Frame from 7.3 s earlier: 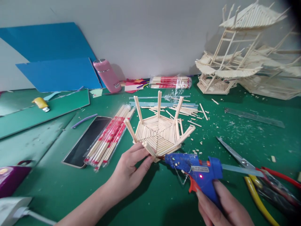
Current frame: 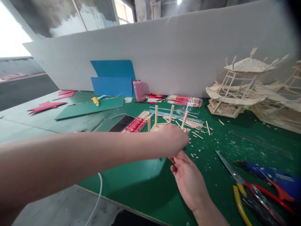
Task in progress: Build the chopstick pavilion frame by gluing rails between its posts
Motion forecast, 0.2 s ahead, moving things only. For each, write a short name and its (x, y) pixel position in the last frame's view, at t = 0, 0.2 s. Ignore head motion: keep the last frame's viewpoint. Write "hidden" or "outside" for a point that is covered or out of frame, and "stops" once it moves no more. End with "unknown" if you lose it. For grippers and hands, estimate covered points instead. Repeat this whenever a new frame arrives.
hexagonal chopstick pavilion frame with posts: (168, 124) (168, 136)

